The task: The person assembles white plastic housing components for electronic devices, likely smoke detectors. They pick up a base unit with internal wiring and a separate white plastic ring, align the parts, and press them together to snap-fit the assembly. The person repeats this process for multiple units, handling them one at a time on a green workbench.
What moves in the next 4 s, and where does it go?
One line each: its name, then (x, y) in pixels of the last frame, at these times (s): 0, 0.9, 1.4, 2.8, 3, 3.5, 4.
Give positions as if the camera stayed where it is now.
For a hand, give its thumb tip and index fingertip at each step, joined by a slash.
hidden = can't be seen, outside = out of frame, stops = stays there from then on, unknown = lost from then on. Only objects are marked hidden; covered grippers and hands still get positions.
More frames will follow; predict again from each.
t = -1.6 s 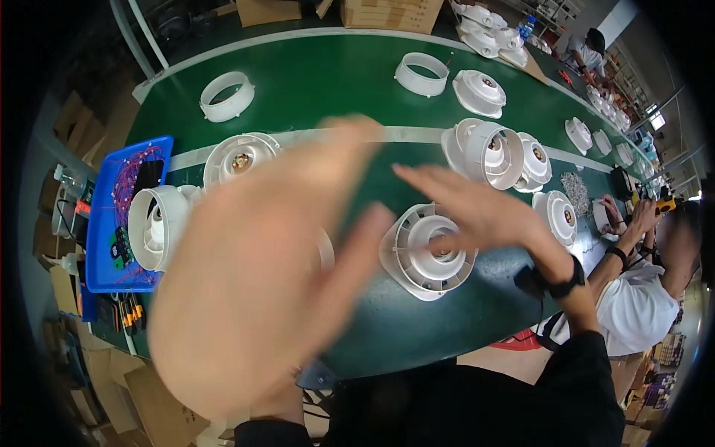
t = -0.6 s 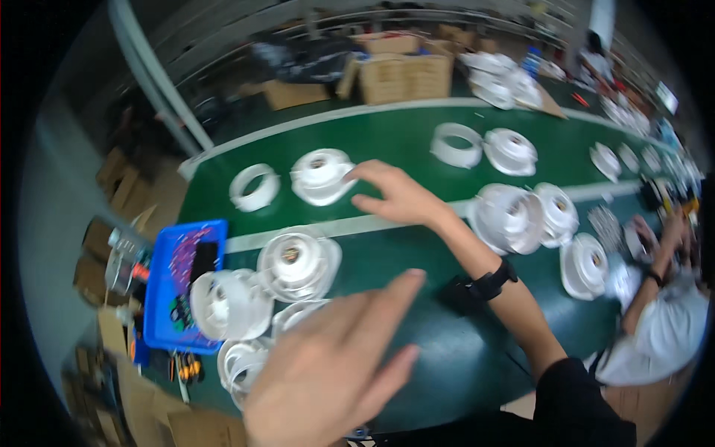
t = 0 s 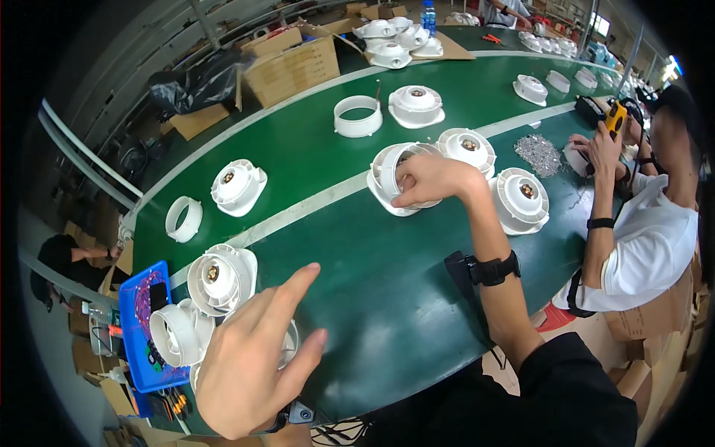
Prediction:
white plastic ring with wire: (404, 170) (333, 220) (237, 220) (256, 199) (266, 192) (252, 237) (255, 211)
white round base with motor: (393, 190) (350, 253) (334, 256) stops
left hand: (313, 341)/(313, 269) (301, 342)/(284, 274) (258, 306)/(156, 217) (256, 244)/(192, 171) (219, 240)/(185, 183) (250, 264)/(184, 179) (274, 249)/(245, 188)
right hand: (403, 198)/(407, 188) (349, 236)/(358, 233) (333, 243)/(276, 220) (310, 268)/(270, 185) (311, 266)/(272, 189) (341, 281)/(320, 269) (297, 230)/(280, 205)

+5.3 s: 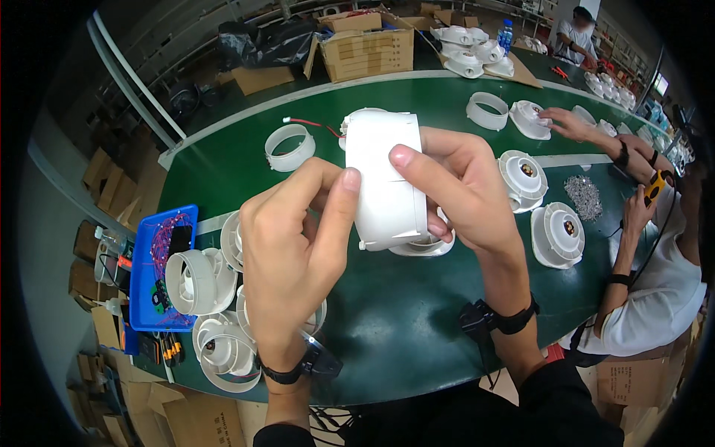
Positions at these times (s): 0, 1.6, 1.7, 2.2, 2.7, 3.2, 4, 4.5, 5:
white plastic ring with wire: (385, 179) (354, 164) (358, 163) (357, 162) (430, 129) (375, 164) (355, 189) (347, 198) (367, 140)
left hand: (354, 179)/(343, 194) (315, 172)/(324, 186) (321, 172)/(331, 187) (336, 176)/(329, 179) (361, 205)/(359, 194) (355, 204)/(292, 109) (364, 213)/(315, 100) (257, 145)/(280, 113) (269, 153)/(295, 197)
right hand: (394, 154)/(374, 164) (406, 231)/(403, 217) (406, 231)/(404, 217) (405, 233)/(399, 216) (447, 124)/(432, 140) (421, 235)/(419, 216) (424, 258)/(420, 248) (426, 251)/(412, 244) (433, 205)/(416, 193)

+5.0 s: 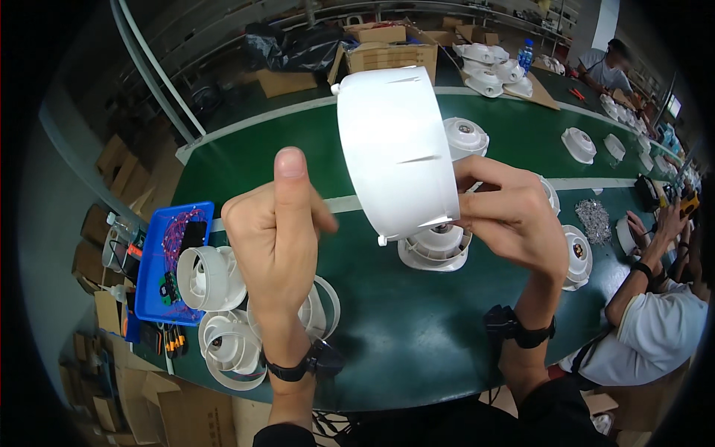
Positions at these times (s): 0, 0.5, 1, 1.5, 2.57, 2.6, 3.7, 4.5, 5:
white plastic ring with wire: (397, 154) (360, 185) (407, 182) (395, 201) (404, 210) (408, 209) (416, 207) (407, 186) (404, 182)
left hand: (307, 159)/(324, 204) (422, 297)/(272, 89) (431, 263)/(311, 76) (366, 229)/(277, 93) (343, 214)/(342, 124) (355, 223)/(346, 122) (391, 260)/(359, 138) (360, 191)/(355, 207) (357, 173)/(358, 204)
right hand: (454, 221)/(439, 209) (449, 230)/(422, 223) (485, 225)/(452, 97) (440, 277)/(436, 98) (452, 297)/(453, 135) (453, 295)/(456, 133) (463, 287)/(462, 138) (444, 270)/(448, 124) (436, 272)/(438, 116)

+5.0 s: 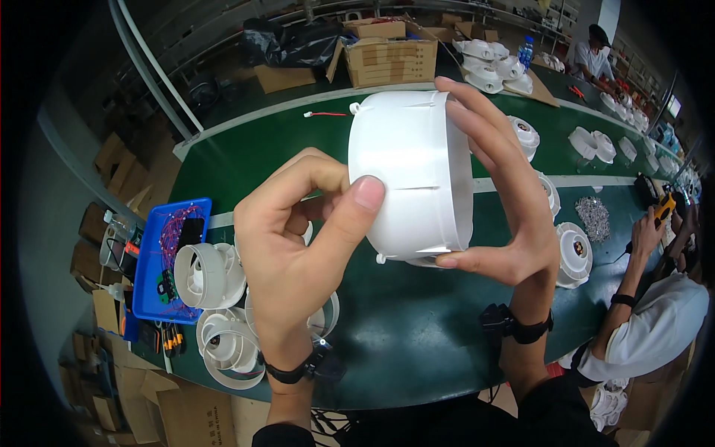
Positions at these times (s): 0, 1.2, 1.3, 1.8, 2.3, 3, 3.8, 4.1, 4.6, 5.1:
white plastic ring with wire: (410, 177) (420, 172) (422, 172) (419, 174) (402, 184) (349, 165) (297, 146) stops
white round base with motor: (431, 228) (431, 228) (431, 228) (431, 228) (431, 228) (431, 228) (421, 228) (413, 194) (388, 148) (388, 148)
left hand: (360, 167)/(361, 200) (358, 201)/(358, 207) (359, 202)/(360, 207) (357, 201)/(360, 204) (356, 188)/(338, 209) (308, 283)/(296, 258) (309, 289)/(311, 234) (340, 285)/(350, 234) (296, 286)/(313, 232) (319, 281)/(330, 235)

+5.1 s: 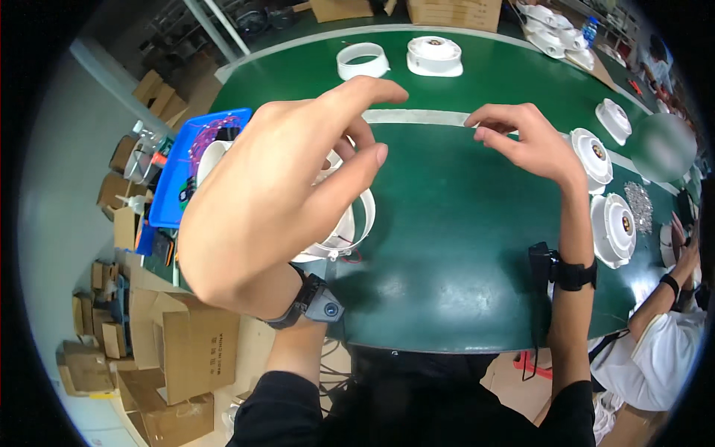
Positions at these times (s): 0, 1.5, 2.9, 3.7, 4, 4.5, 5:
white plastic ring with wire: (345, 218) (565, 142) (502, 64) (548, 105) (530, 105) (516, 130) (485, 73)
left hand: (373, 155)/(395, 106) (483, 204)/(481, 83) (465, 38)/(451, 5) (548, 4)/outside (593, 24)/outside (542, 21)/outside (488, 64)/outside
right hand: (481, 134)/(473, 126) (593, 101)/(577, 63) (531, 71)/outside (604, 67)/(581, 34) (595, 79)/(610, 42) (622, 100)/(616, 94) (593, 66)/(614, 33)

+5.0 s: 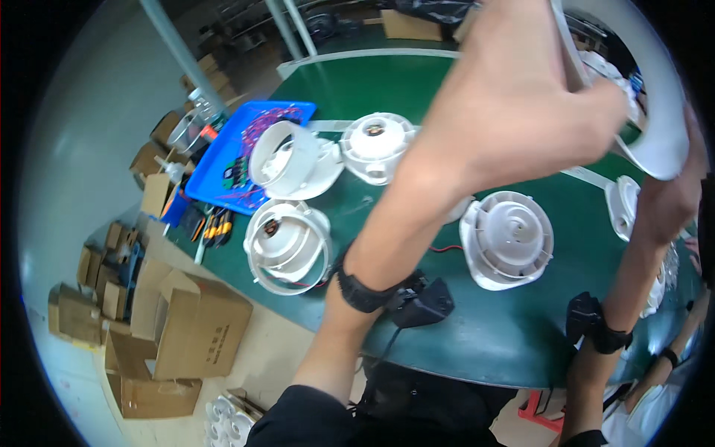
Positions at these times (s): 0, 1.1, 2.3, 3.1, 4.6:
white plastic ring with wire: (620, 84) (615, 90) (585, 99) (585, 109) (657, 148)
left hand: (621, 79)/outside (659, 144)/(585, 11) (596, 157)/(587, 41) (612, 126)/(576, 38) unknown

